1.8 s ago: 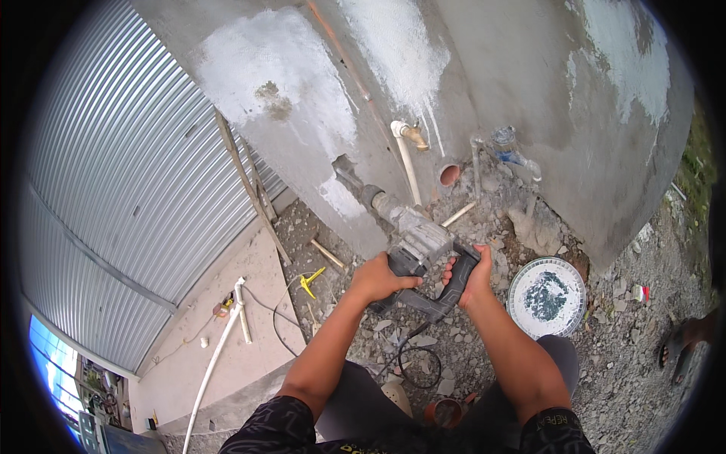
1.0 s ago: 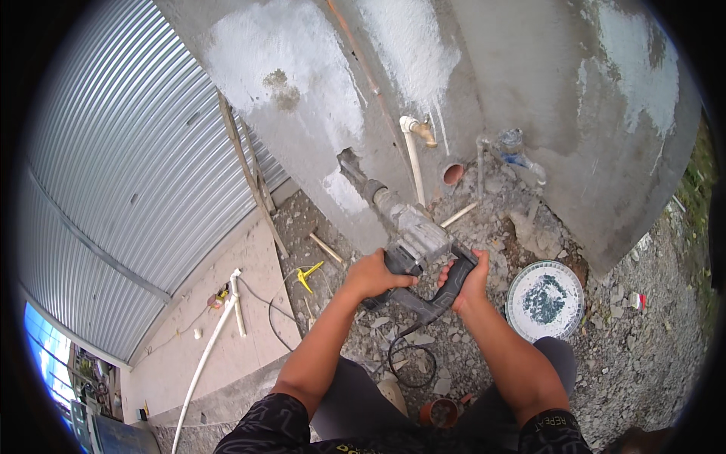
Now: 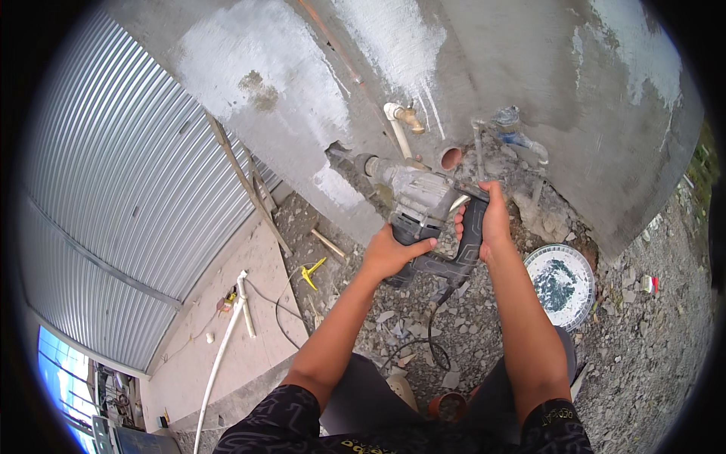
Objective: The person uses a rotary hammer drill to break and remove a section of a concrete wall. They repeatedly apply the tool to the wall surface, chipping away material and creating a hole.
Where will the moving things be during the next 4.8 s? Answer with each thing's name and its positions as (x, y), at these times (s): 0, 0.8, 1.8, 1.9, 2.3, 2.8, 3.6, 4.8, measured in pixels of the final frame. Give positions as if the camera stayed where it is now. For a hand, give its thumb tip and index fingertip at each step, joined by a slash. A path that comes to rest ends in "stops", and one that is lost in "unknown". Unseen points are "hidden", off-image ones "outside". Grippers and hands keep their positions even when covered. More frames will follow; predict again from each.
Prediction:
gray and black rotary hammer drill: (423, 199) (409, 205) (391, 210) (386, 209) (344, 201) (301, 205) (296, 207) (303, 195)
left hand: (434, 243)/(406, 228) (425, 251)/(409, 235) (420, 260)/(415, 227) (419, 262)/(411, 224) (396, 231)/(415, 209) (342, 237)/(356, 192) (313, 231)/(341, 188) (314, 216)/(338, 182)
right hand: (484, 179)/(465, 206) (454, 185)/(443, 213) (387, 228)/(400, 236) (377, 241)/(391, 243) (305, 252)/(336, 237) (252, 266)/(274, 245) (242, 251)/(248, 250) (234, 223)/(238, 225)

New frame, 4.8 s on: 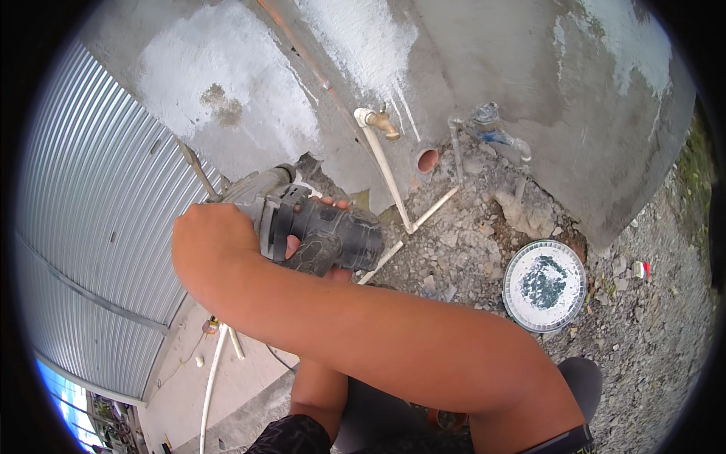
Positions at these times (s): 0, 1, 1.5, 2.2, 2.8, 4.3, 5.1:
gray and black rotary hammer drill: (272, 218) (279, 207) (343, 198) (448, 305) (417, 287) (410, 256) (412, 259)
left hand: (286, 240)/(309, 200) (278, 228)/(316, 194) (396, 253)/(391, 227) (471, 355)/(479, 345) (451, 323)/(459, 319) (437, 272)/(456, 268) (446, 284)/(465, 277)
right hand: (202, 256)/(207, 256) (202, 228)/(206, 228) (318, 220)/(353, 226) (440, 277)/(453, 300) (389, 258)/(418, 282) (366, 212)/(404, 227) (370, 213)/(404, 224)

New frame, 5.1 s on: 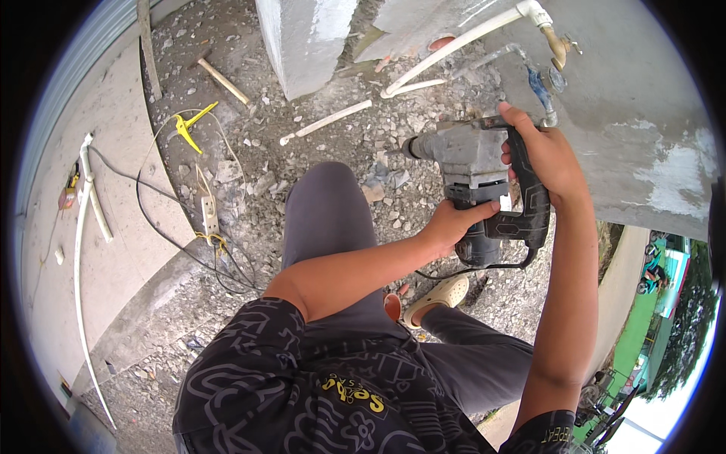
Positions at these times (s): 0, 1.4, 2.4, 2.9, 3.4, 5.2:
gray and black rotary hammer drill: (474, 165) (457, 153) (482, 175) (455, 160) (452, 159) (488, 166)
left hand: (494, 206)/(489, 198) (476, 186)/(471, 182) (500, 219)/(494, 211) (476, 197)/(472, 196) (468, 192)/(466, 192) (493, 197)/(490, 190)
right hand: (501, 109)/(504, 135) (468, 99)/(484, 135) (516, 121)/(518, 162) (475, 107)/(484, 143) (469, 112)/(478, 143) (521, 138)/(516, 165)

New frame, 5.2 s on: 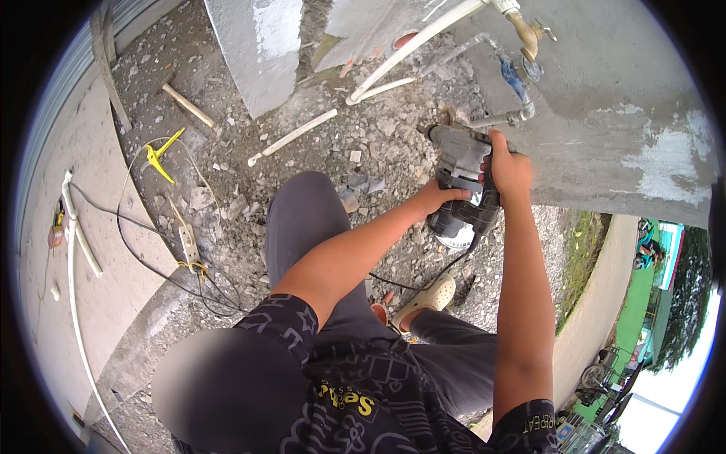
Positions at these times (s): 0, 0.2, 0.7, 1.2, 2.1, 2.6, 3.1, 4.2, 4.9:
gray and black rotary hammer drill: (462, 165) (455, 158) (479, 171) (466, 177) (450, 172) (444, 177) (455, 180) (484, 200) (519, 178)
left hand: (469, 196)/(467, 187) (459, 186)/(458, 180) (479, 214)/(476, 201) (469, 215)/(468, 202) (454, 214)/(455, 196) (439, 218)/(437, 205) (448, 206)/(439, 196) (476, 229)/(460, 212) (490, 233)/(471, 187)
right hand: (494, 132)/(490, 161) (484, 123)/(479, 151) (531, 143)/(513, 169) (508, 153)/(495, 178) (477, 148)/(474, 182) (472, 162)/(460, 190) (495, 157)/(474, 172) (520, 214)/(508, 212) (544, 267)/(541, 250)

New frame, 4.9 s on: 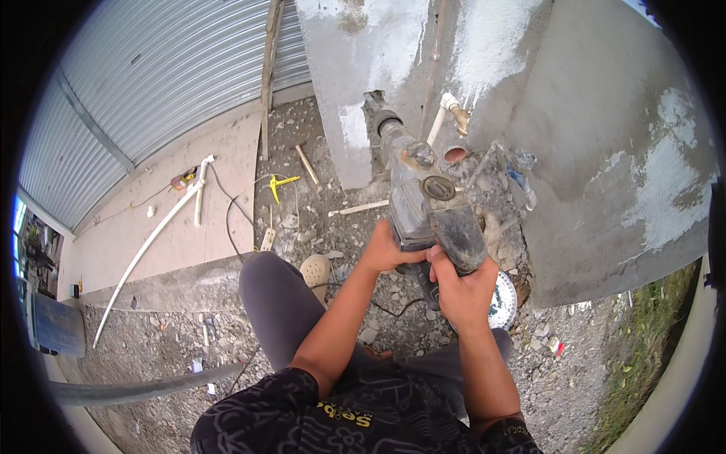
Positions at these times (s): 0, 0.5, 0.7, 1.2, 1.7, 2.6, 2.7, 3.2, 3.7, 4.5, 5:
gray and black rotary hammer drill: (424, 195) (416, 182) (414, 193) (417, 206) (413, 207) (420, 209) (420, 208) (421, 202) (420, 201) (417, 184) (417, 169)
left hand: (427, 253)/(420, 222) (418, 236)/(412, 202) (414, 241)/(408, 202) (411, 247)/(411, 214) (407, 246)/(406, 214) (413, 246)/(411, 213) (413, 247)/(411, 212) (414, 244)/(412, 211) (411, 243)/(407, 210) (417, 229)/(411, 205) (422, 219)/(414, 196)
right hand: (434, 250)/(436, 241) (420, 228)/(421, 222) (408, 241)/(420, 226) (414, 255)/(419, 249) (412, 253)/(414, 255) (418, 259)/(423, 253) (419, 256)/(423, 251) (420, 249)/(423, 247) (423, 239)/(424, 240) (426, 221)/(426, 221) (424, 198)/(425, 198)

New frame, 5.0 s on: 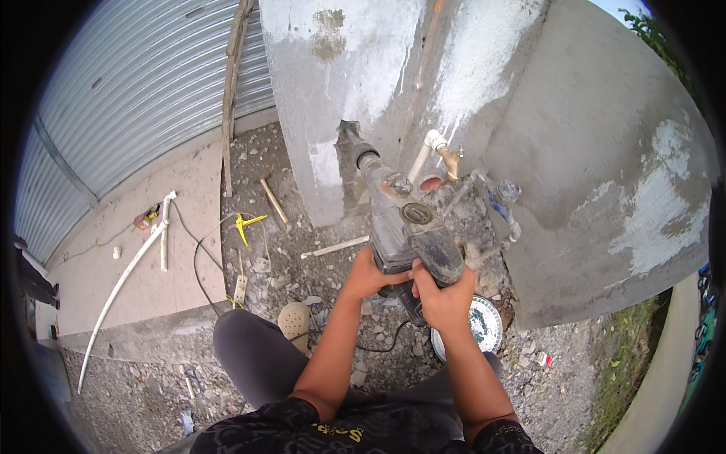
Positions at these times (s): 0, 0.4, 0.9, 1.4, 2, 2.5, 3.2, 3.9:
gray and black rotary hammer drill: (404, 221) (406, 221) (438, 257) (390, 254) (386, 261) (370, 263) (362, 263) (373, 246)
left hand: (410, 273)/(399, 246) (411, 274)/(402, 247) (437, 311)/(425, 273) (401, 293)/(397, 258) (392, 292)/(390, 258) (388, 295)/(388, 266) (378, 288)/(382, 266) (390, 280)/(388, 262)
right hand: (417, 260)/(418, 258) (420, 254)/(420, 257) (445, 325)/(450, 314) (393, 325)/(409, 301) (375, 328)/(398, 306) (360, 332)/(376, 308) (346, 335)/(362, 306) (363, 318)/(380, 289)

